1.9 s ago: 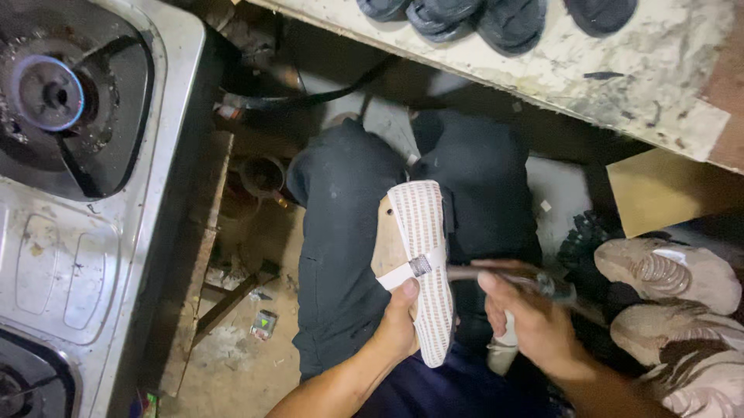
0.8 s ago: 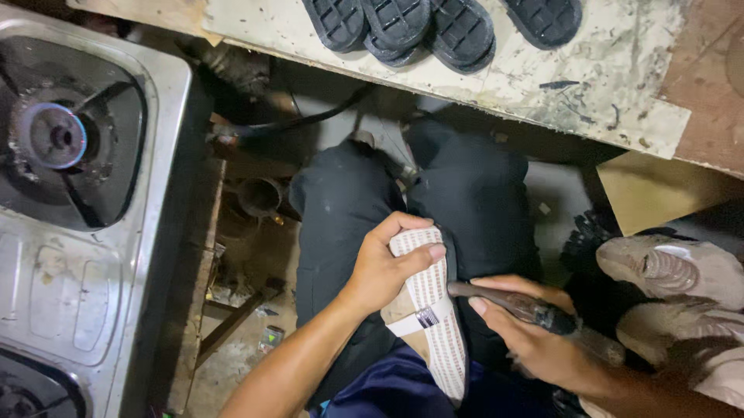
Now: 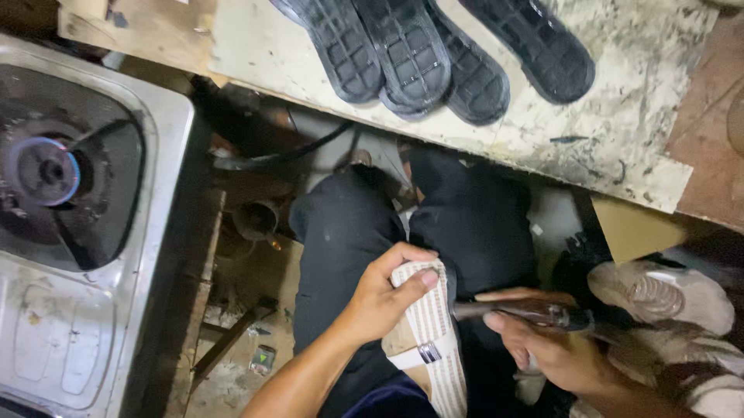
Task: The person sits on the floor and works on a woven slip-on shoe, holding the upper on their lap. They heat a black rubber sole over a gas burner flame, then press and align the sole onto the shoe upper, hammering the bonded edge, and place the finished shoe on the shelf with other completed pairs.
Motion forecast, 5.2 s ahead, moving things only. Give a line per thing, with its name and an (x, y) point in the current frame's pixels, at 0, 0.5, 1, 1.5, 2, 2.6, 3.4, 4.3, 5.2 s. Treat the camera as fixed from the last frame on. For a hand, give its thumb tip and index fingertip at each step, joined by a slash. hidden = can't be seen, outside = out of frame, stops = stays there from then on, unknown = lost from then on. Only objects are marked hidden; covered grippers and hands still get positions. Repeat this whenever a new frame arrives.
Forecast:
white woven shoe with black sole: (427, 339) (427, 333) (432, 339) outside outside (408, 403) (412, 294) (420, 295) (414, 291)
hammer with white wrapped handle: (544, 318) (542, 298) (532, 294) outside outside outside (563, 405) (538, 369) (522, 322)
left hand: (433, 279)/(434, 265) (438, 291)/(438, 274) (437, 300)/(433, 270) outside outside (351, 403)/(405, 376) (414, 329)/(430, 312) (432, 351)/(433, 328) (423, 346)/(427, 313)
right hand: (495, 323)/(481, 306) (503, 303)/(485, 290) (496, 285)/(475, 275) outside/(496, 396) outside/(495, 406) outside (519, 393)/(509, 351) (495, 374)/(484, 362) (467, 315)/(491, 337)

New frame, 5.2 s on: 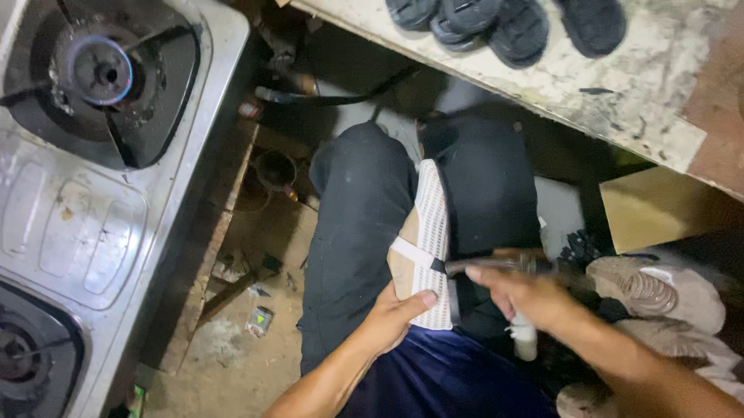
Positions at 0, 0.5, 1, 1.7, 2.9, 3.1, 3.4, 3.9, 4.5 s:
white woven shoe with black sole: (424, 250) (430, 245) (452, 213) (449, 214) (446, 207) (440, 202) (441, 197) (443, 195) (454, 220)
hammer with white wrapped handle: (525, 284) (495, 315) outside (501, 249) (714, 316) (534, 227) (717, 325) (528, 251) (652, 169)
left hand: (429, 299)/(434, 273) (381, 297)/(367, 220) (391, 212)/(388, 190) (393, 205)/(387, 187) (426, 213)/(430, 183) (425, 227)/(427, 186) (427, 226)/(425, 186) (438, 237)/(426, 182) (457, 275)/(435, 181)
right hand: (473, 275)/(494, 299) (482, 349)/(490, 308) outside/(607, 402) (493, 291)/(507, 271) (556, 342)/(535, 328) (564, 250)/(579, 259) (600, 283)/(605, 268) (517, 286)/(533, 269) (607, 216)/(644, 198)

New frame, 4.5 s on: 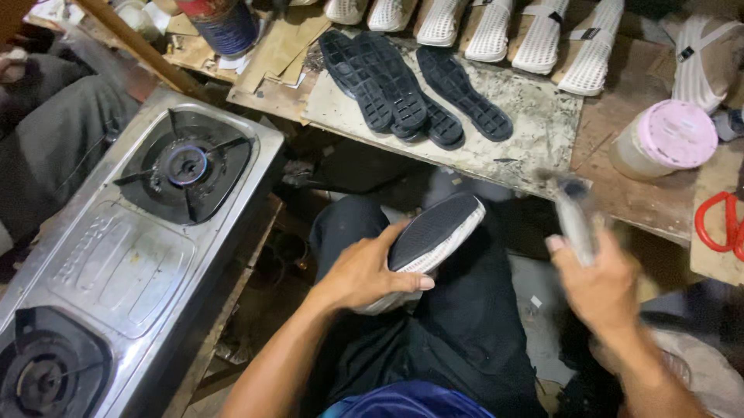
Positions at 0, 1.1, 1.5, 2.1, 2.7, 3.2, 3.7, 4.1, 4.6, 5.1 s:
white woven shoe with black sole: (421, 250) (441, 279) (451, 303) (446, 298) (446, 319) (437, 311) (540, 185) (679, 41) (651, 42) (640, 28)
hammer with white wrapped handle: (573, 215) (594, 174) stops
left hand: (425, 290)/(406, 226) (401, 287)/(403, 233) (410, 311)/(412, 264) (405, 299)/(406, 274) (401, 335)/(420, 297) (401, 324)/(404, 281) (370, 258)/(371, 233) (380, 256)/(382, 248) (371, 243)/(372, 233) (373, 245)/(374, 235)
right hand: (552, 255)/(579, 240) (467, 322)/(478, 275) (473, 326)/(480, 288) (487, 324)/(474, 283) (480, 337)/(452, 299) (479, 333)/(449, 292) (529, 239)/(546, 202) (670, 45)/(689, 40) (634, 31)/(665, 33) (591, 27)/outside

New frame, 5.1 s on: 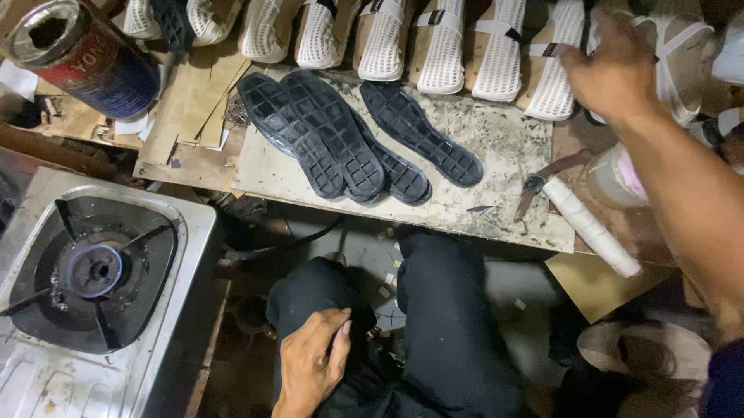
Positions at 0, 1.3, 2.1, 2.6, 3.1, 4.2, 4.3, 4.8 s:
white woven shoe upper on a last: (555, 60) (374, 327) (122, 207) outside (190, 174) (407, 379) (440, 383) (411, 385)
black rubber sole: (335, 134) (335, 134) (335, 134) (335, 134) (335, 134) (335, 134) (335, 134) (307, 355)
left hand: (347, 325)/(346, 315) (337, 351)/(330, 313) (323, 374)/(318, 360) (330, 376)/(327, 359) (357, 368)/(355, 354) outside/(356, 399) outside/(383, 395) (275, 392)/(278, 333)
right hand: (552, 42)/outside (433, 379)/(411, 334) (107, 220)/(102, 203) outside (134, 190)/(131, 160) (352, 188)/(340, 147) (361, 172)/(349, 129) (338, 347)/(317, 334)

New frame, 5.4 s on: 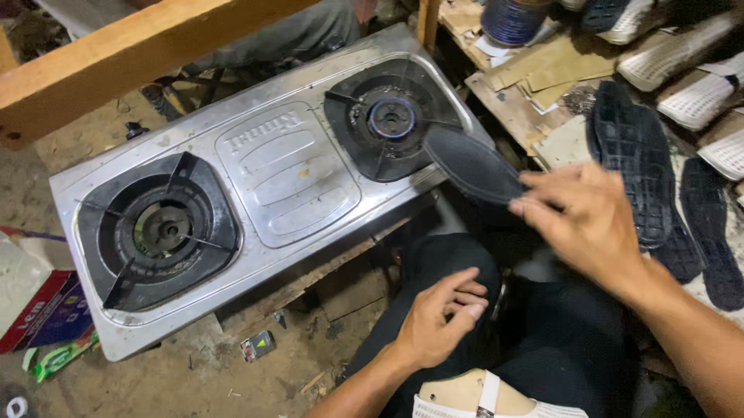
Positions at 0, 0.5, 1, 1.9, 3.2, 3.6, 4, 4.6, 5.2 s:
white woven shoe upper on a last: (494, 399) (494, 399) (494, 399) (512, 383) (503, 395) (498, 409) (472, 410) (457, 417) outside
black rubber sole: (488, 176) (302, 112) (413, 100) outside outside outside outside outside outside
left hand: (476, 309)/(474, 272) (483, 313)/(488, 298) (499, 324)/(505, 307) (544, 384)/(542, 310) (509, 396)/(515, 349) (493, 396)/(504, 360) (469, 412)/(470, 396) outside/(429, 399) outside/(465, 408)
right hand: (520, 212)/(523, 203) (337, 130)/(341, 125) (428, 126)/(442, 118) outside/(662, 398) outside outside outside outside outside

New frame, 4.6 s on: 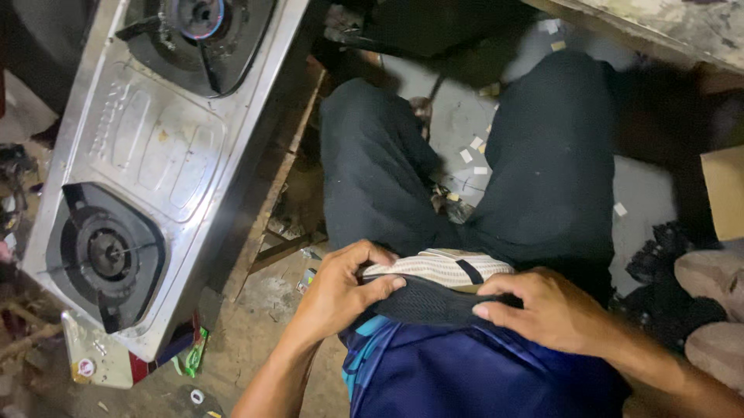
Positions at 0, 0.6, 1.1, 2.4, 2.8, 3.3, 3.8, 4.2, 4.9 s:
white woven shoe upper on a last: (439, 268) (456, 265) (470, 242) (475, 198) (484, 185) (474, 201) (470, 211) (488, 225) (503, 233)
black rubber sole: (432, 304) (453, 298) (473, 284) (482, 231) (484, 252) (480, 231) (483, 236) (493, 258) (486, 254)
left hand: (401, 285)/(393, 269) (442, 289)/(434, 260) (426, 272)/(422, 248) (477, 189)/(465, 180) (478, 249)/(461, 222) (474, 186)/(459, 171) (472, 206)/(485, 144) (522, 226)/(515, 178) (493, 255)/(483, 216)
right hand: (476, 312)/(476, 297) (474, 295)/(483, 283) (507, 299)/(506, 263) (512, 213)/(522, 191) (517, 250)/(531, 222) (506, 202)/(515, 180) (513, 207)/(522, 187) (525, 238)/(539, 215) (488, 260)/(508, 239)

